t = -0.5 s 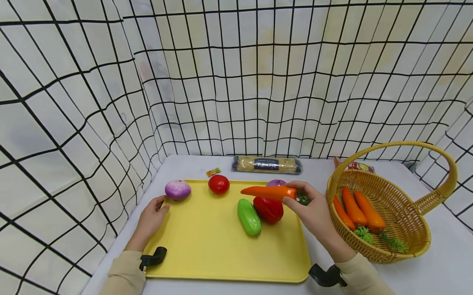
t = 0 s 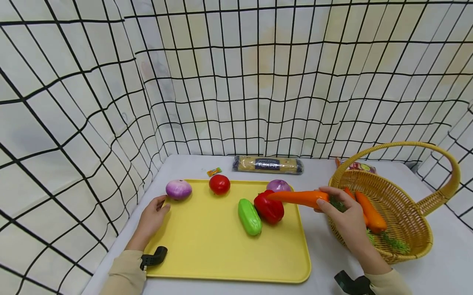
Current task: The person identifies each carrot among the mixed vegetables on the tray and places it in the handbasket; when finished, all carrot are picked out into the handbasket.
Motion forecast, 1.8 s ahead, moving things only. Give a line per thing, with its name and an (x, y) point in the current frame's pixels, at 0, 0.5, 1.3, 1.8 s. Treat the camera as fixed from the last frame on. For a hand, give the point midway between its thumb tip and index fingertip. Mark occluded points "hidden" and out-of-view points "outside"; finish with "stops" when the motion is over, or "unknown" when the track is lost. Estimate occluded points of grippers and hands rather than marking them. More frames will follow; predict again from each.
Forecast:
orange carrot with green top: (302, 198) (330, 196) (373, 199) hidden
right hand: (308, 194) (336, 194) (385, 192) unknown

